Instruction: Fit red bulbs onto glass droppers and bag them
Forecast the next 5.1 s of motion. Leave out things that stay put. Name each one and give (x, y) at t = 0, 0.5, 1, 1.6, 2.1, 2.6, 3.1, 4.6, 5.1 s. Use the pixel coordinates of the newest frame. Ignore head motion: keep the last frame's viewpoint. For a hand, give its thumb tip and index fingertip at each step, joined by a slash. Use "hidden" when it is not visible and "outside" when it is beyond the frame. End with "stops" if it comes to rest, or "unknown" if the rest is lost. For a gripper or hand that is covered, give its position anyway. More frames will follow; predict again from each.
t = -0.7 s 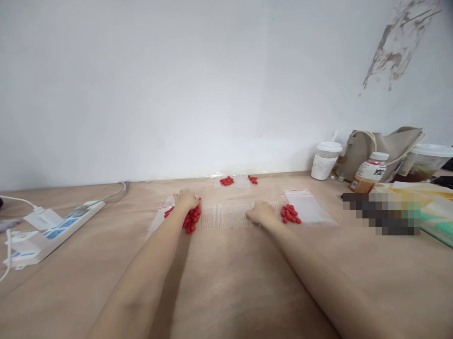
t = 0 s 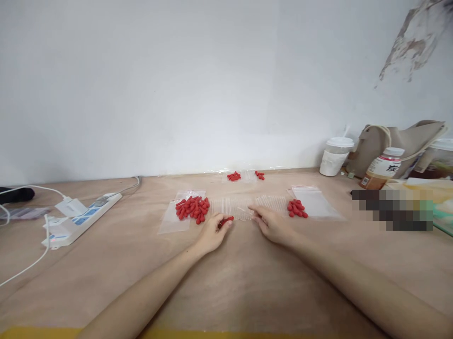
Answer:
red rubber bulb: (227, 219) (232, 227) (231, 228) (234, 234) (234, 237) (233, 234) (231, 234) (274, 194) (274, 194)
clear glass dropper tube: (246, 211) (245, 221) (245, 227) (246, 234) (246, 235) (247, 232) (245, 231) (280, 206) (280, 206)
left hand: (231, 222)/(234, 222) (236, 228)/(240, 228) (236, 229)/(240, 232) (238, 235)/(241, 236) (239, 238)/(241, 239) (239, 236)/(241, 233) (238, 235)/(239, 235) (231, 230)/(234, 227) (231, 230)/(234, 228)
right hand: (255, 215)/(248, 210) (257, 224)/(249, 224) (254, 228)/(247, 230) (254, 232)/(257, 240) (250, 234)/(256, 242) (251, 232)/(251, 237) (254, 231)/(254, 235) (294, 199)/(300, 199) (301, 196)/(304, 197)

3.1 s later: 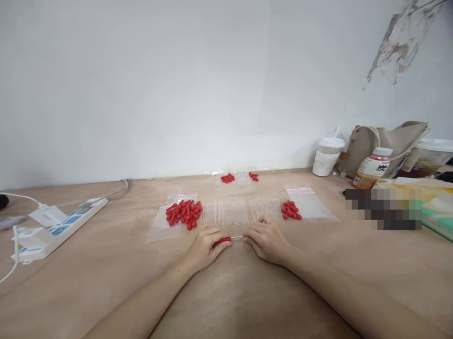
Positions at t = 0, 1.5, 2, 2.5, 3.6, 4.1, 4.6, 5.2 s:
red rubber bulb: (224, 240) (267, 197) stops
clear glass dropper tube: (239, 237) (273, 209) stops
red rubber bulb: hidden hidden (293, 197) hidden (253, 218) (246, 227) (247, 229) (248, 236)
clear glass dropper tube: hidden hidden hidden hidden (224, 218) (234, 230) (235, 231) (237, 237)
left hand: (231, 242)/(232, 241) (224, 236)/(227, 233) (224, 236)/(227, 234) (218, 223)/(216, 225) (222, 217)/(222, 220) (228, 233)/(232, 234) (229, 236)/(234, 235) (231, 238)/(237, 238)
right hand: (247, 237)/(248, 240) (288, 201)/(294, 201) (295, 197)/(298, 199) unknown

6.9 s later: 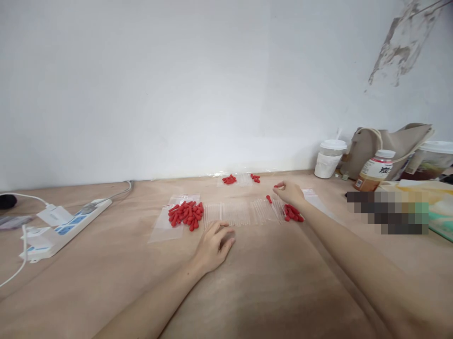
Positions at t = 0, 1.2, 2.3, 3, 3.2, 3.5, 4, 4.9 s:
red rubber bulb: (277, 186) (271, 198) stops
clear glass dropper tube: (279, 200) (278, 210) stops
red rubber bulb: hidden hidden (258, 228) (253, 232) (253, 234) (253, 239) (253, 242) (259, 219)
clear glass dropper tube: hidden hidden (226, 212) (240, 233) (240, 235) (240, 239) (240, 243) (245, 229)
left hand: (232, 239)/(236, 232) (223, 226)/(219, 232) (224, 211)/(224, 211) (228, 237)/(238, 233) (228, 237)/(239, 235) (231, 241)/(238, 239) (234, 244)/(239, 243) (236, 242)/(239, 228)
right hand: (275, 188)/(277, 187) (292, 207)/(299, 211) (254, 229)/(251, 228) (252, 235)/(244, 233) (253, 235)/(245, 236) (252, 239)/(247, 241) (250, 246)/(245, 244) (254, 223)/(251, 214)

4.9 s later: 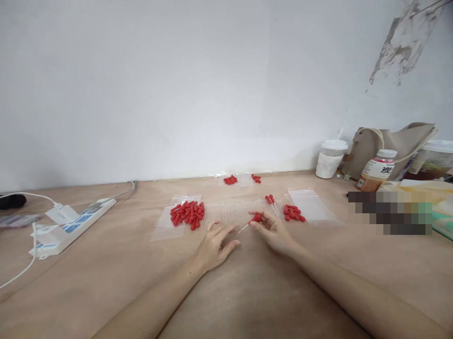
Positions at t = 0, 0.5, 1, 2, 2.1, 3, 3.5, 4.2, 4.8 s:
red rubber bulb: (258, 218) (276, 191) (276, 199) stops
clear glass dropper tube: (244, 228) (279, 206) (281, 211) stops
red rubber bulb: hidden hidden hidden (256, 222) (255, 223) (250, 230) (251, 230) (252, 231) (253, 236)
clear glass dropper tube: hidden hidden hidden hidden (232, 216) (239, 230) (240, 232) (240, 232) (240, 237)
left hand: (237, 240)/(239, 227) (233, 238)/(236, 238) (233, 236)/(227, 243) (227, 210)/(222, 209) (226, 210)/(221, 208) (233, 234)/(237, 234) (232, 235)/(239, 233) stops
right hand: (254, 222)/(251, 213) (276, 195)/(275, 190) (293, 202)/(295, 205) (259, 225)/(252, 223) (259, 226)/(254, 224) (250, 233)/(243, 231) (251, 233)/(245, 233) (251, 235)/(249, 236) (251, 239)/(248, 240)

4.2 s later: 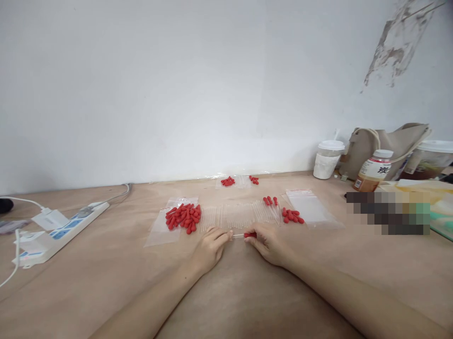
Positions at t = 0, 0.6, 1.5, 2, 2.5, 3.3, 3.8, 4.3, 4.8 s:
red rubber bulb: (250, 234) (251, 240) (249, 237) (286, 194) (277, 186) (277, 202) stops
clear glass dropper tube: (238, 235) (238, 241) (239, 239) (268, 209) (277, 199) (280, 216) stops
red rubber bulb: hidden hidden hidden hidden hidden hidden (304, 201) (278, 199) (241, 232)
clear glass dropper tube: hidden hidden hidden hidden hidden hidden hidden (226, 215) (229, 230)
left hand: (227, 239)/(236, 237) (229, 242)/(237, 241) (235, 245)/(240, 243) (220, 231)/(216, 215) (222, 234)/(223, 223) (220, 230)/(220, 231) (218, 211)/(215, 212) (224, 206)/(224, 208) (220, 233)/(227, 231)
right hand: (249, 239)/(247, 239) (249, 243)/(246, 244) (246, 241)/(242, 238) (280, 194)/(282, 194) (270, 189)/(274, 193) (292, 209)/(297, 215) (295, 206)/(298, 207) (278, 203)/(272, 200) (243, 237)/(239, 232)

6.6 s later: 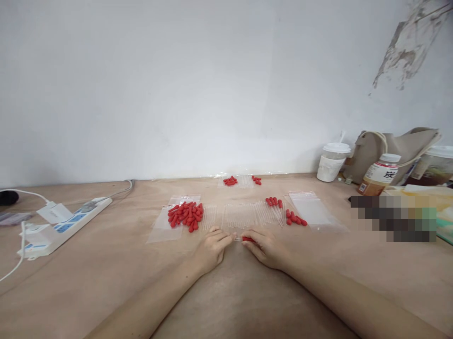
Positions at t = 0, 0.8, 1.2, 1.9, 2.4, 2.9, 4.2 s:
red rubber bulb: (247, 239) (249, 241) (252, 237) (279, 193) (280, 203) stops
clear glass dropper tube: (237, 239) (238, 243) (238, 240) (282, 208) (284, 216) stops
left hand: (227, 241)/(240, 239) (233, 246)/(238, 243) (232, 244)/(232, 245) (229, 238)/(232, 230) (226, 236)/(227, 237) (223, 234)/(222, 235) (224, 234)/(228, 234)
right hand: (246, 243)/(241, 241) (245, 250)/(239, 245) (247, 245)/(246, 239) (275, 196)/(276, 192) (286, 197)/(290, 200) (289, 211)/(299, 215) (250, 228)/(248, 226)

